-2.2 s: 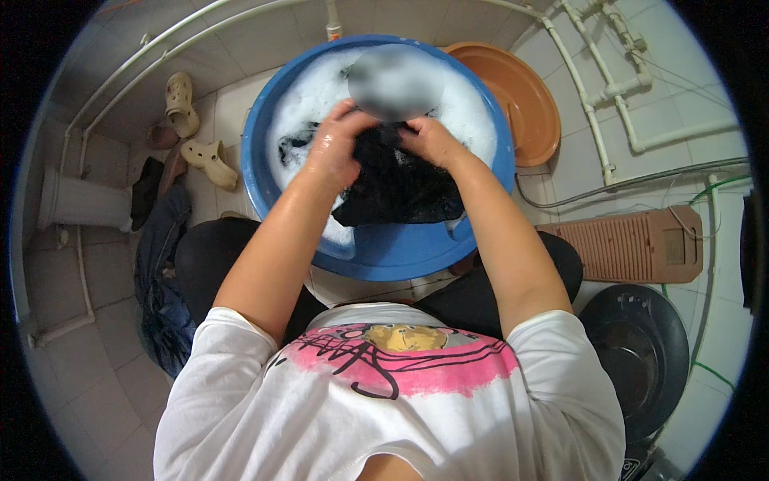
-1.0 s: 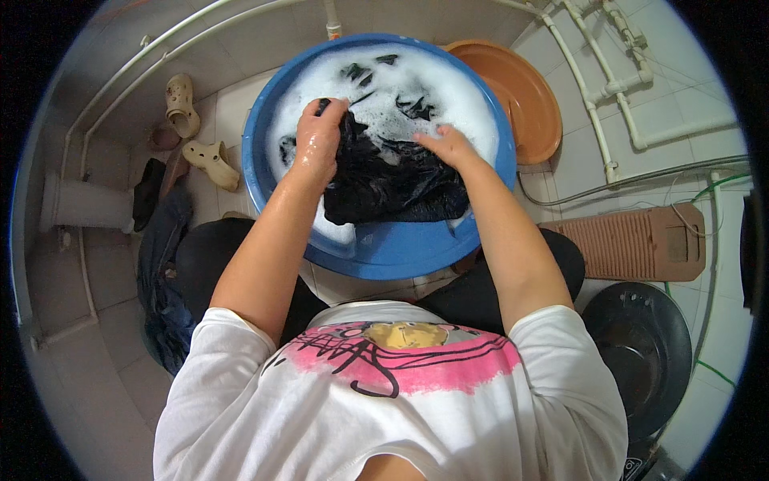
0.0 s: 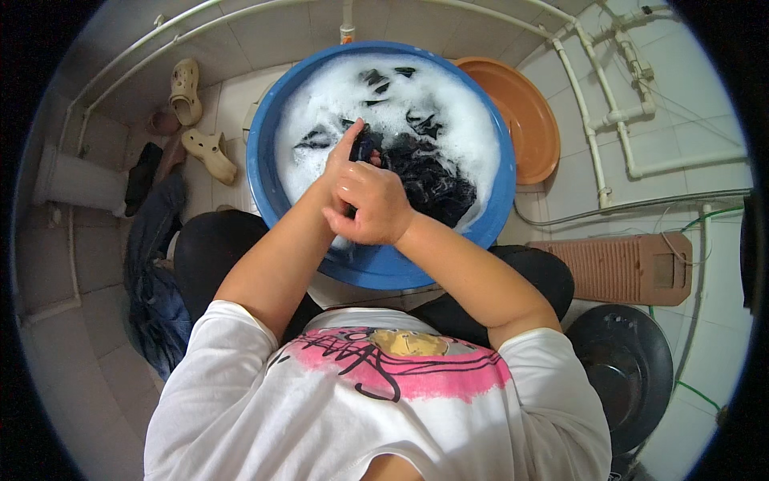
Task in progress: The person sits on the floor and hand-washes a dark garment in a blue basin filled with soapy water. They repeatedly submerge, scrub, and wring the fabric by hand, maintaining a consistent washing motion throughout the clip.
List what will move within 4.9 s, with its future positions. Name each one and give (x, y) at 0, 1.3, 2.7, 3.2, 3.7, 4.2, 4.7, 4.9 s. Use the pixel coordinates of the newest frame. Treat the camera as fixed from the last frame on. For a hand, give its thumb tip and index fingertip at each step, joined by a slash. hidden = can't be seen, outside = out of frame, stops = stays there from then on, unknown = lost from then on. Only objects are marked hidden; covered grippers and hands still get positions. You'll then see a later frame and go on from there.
dark navy garment: (421, 183) (425, 182) (424, 181) (393, 172) (393, 169) (394, 144) (401, 147) (436, 131)
left hand: (363, 127)/(371, 147) (353, 117)/(371, 142) (364, 121)/(385, 141) (362, 98)/(376, 109) (364, 152)/(358, 137) (357, 177)/(367, 155) (358, 183)/(354, 138) (381, 174)/(378, 103)
right hand: (341, 198)/(352, 196) (350, 197)/(353, 186) (345, 208)/(358, 198) (423, 119)/(429, 129) (434, 164)/(446, 140) (419, 188)/(426, 153) (461, 129)/(454, 121) (495, 98)/(492, 85)

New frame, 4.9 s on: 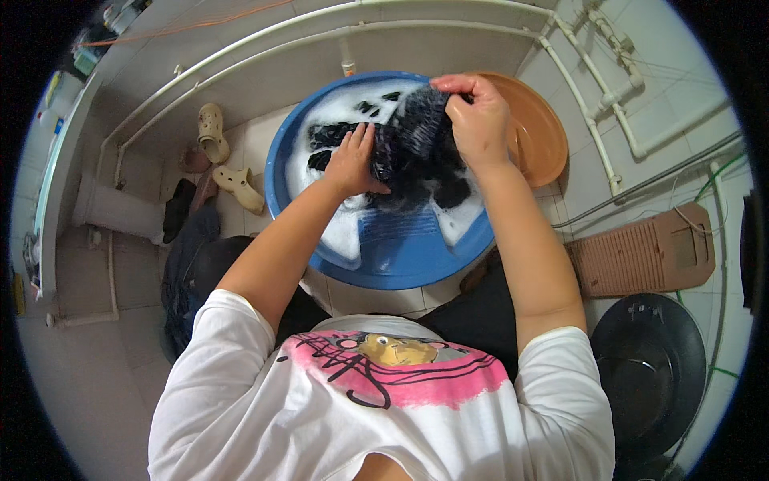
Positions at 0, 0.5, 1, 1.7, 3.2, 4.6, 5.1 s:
dark navy garment: (417, 142) (444, 125) (383, 103) (378, 157) (365, 174) (367, 178) (369, 186)
left hand: (383, 190)/(371, 127) (389, 137)/(396, 135) (345, 81)/(371, 74) (351, 135)/(370, 125) (374, 148)/(389, 141) (404, 177)/(412, 162) (406, 183)/(408, 174)
right hand: (450, 100)/(444, 89) (494, 90)/(499, 75) (380, 182)/(391, 132) (383, 158)/(383, 129) (410, 139)/(399, 134) (392, 144)/(398, 139) (382, 168)/(390, 155)

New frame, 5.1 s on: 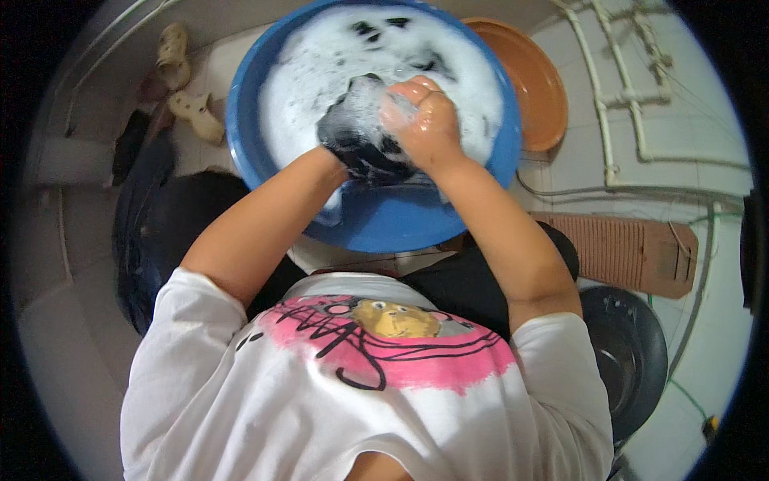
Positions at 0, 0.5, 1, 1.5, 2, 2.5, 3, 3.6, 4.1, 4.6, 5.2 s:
dark navy garment: (370, 130) (546, 65) (518, 92) stops
black garment: (379, 31) (379, 31) (379, 31) (402, 64) (416, 97) (364, 113) (399, 97) (388, 93) (381, 91) (396, 92) (386, 114)
left hand: (409, 128)/(410, 116) (422, 150)/(409, 123) (398, 199)/(399, 170) (383, 113)/(359, 83) (368, 101)/(371, 90) (303, 27)/(330, 14) (381, 129)/(377, 112) (352, 66)/(382, 88) (363, 90)/(381, 96) (358, 64)/(364, 66) (364, 91)/(349, 86)
right hand: (384, 105)/(394, 91) (578, 87)/(564, 68) (426, 67)/(443, 47) (425, 65)/(422, 55) (472, 109)/(456, 93) (396, 116)/(397, 98) (438, 88)/(457, 91) (364, 110)/(366, 88) (360, 91)/(370, 96) (452, 73)/(459, 77) (410, 103)/(420, 85)

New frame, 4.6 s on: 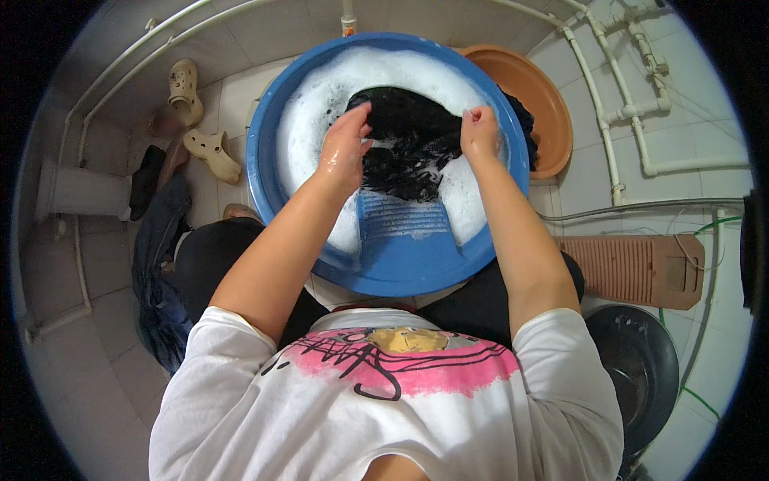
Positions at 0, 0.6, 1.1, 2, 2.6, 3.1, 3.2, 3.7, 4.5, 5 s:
black garment: (406, 138) (397, 158) (390, 158) (396, 161) (379, 137) (370, 151) (380, 155) (400, 168) (371, 154) (401, 155)
left hand: (368, 113)/(374, 113) (375, 136)/(360, 129) (360, 121)/(373, 128) (381, 141)/(398, 151) (348, 95)/(367, 94) (369, 127)/(384, 139) (374, 128)/(388, 139) (360, 126)/(375, 136) (337, 114)/(350, 122) (362, 137)/(377, 153)
right hand: (457, 112)/(465, 115) (419, 144)/(428, 124) (395, 132)/(398, 128) (386, 150)/(390, 163) (410, 144)/(410, 138) (381, 145)/(389, 154) (386, 138)/(391, 149) (362, 162)/(375, 168) (377, 160)/(372, 135) (355, 173)/(366, 179)

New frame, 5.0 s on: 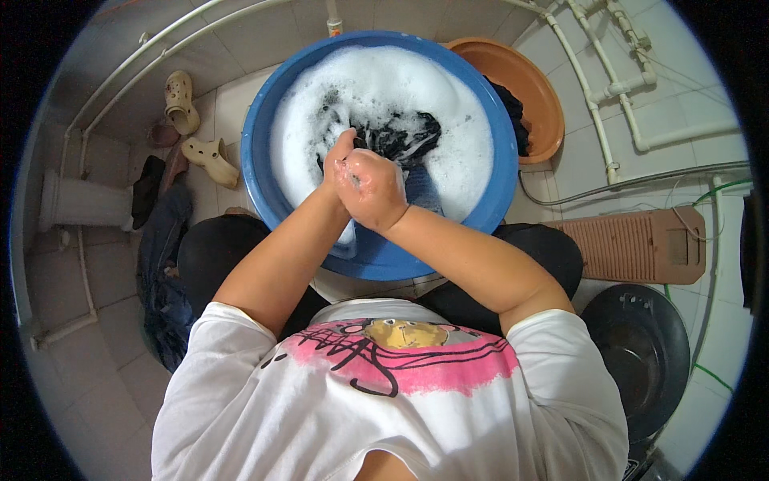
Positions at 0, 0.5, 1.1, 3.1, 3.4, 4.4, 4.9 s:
black garment: (390, 142) (367, 138) (385, 149) (380, 156) (404, 153) (393, 179) (381, 165)
left hand: (352, 128)/(368, 143) (355, 114)/(369, 97) (343, 123)/(349, 122) (319, 97)/(337, 94) (333, 110)/(354, 127) (396, 130)/(399, 136) (319, 92)/(337, 97)
right hand: (346, 160)/(357, 165) (406, 132)/(398, 116) (326, 180)/(344, 160) (397, 110)/(387, 111) (326, 177)/(336, 167) (397, 106)/(406, 121) (380, 147)/(376, 124)

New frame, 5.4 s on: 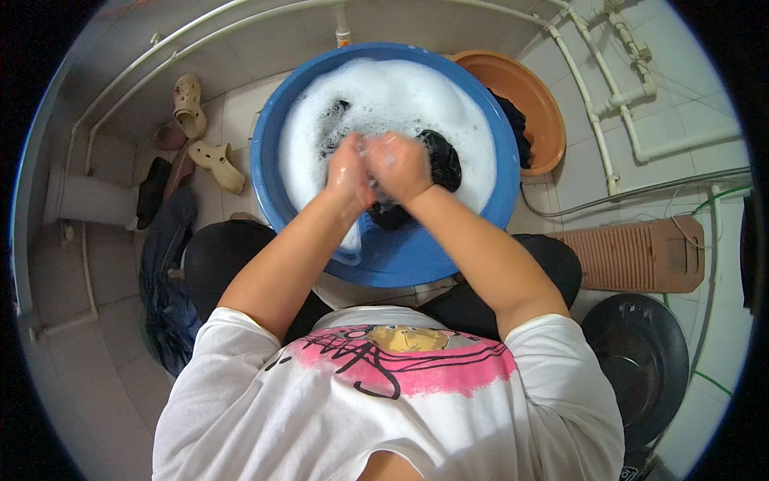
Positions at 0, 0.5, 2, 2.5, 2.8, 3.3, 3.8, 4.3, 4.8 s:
black garment: (421, 171) (425, 166) (423, 168) (380, 192) (388, 169) (383, 190) (377, 189) (371, 177) (378, 179)
left hand: (356, 133)/(374, 143) (356, 140)/(371, 148) (360, 141)/(365, 153) (374, 150)/(363, 141) (365, 179)/(348, 166) (359, 175)/(339, 163) (362, 139)/(355, 144) (339, 106)/(363, 118) (355, 133)/(367, 141)
right hand: (362, 154)/(369, 156) (366, 151)/(373, 163) (360, 162)/(369, 166) (402, 149)/(405, 139) (452, 122)/(461, 108) (439, 173)/(431, 163) (409, 158)/(417, 137) (360, 163)/(362, 122) (352, 148)/(366, 140)

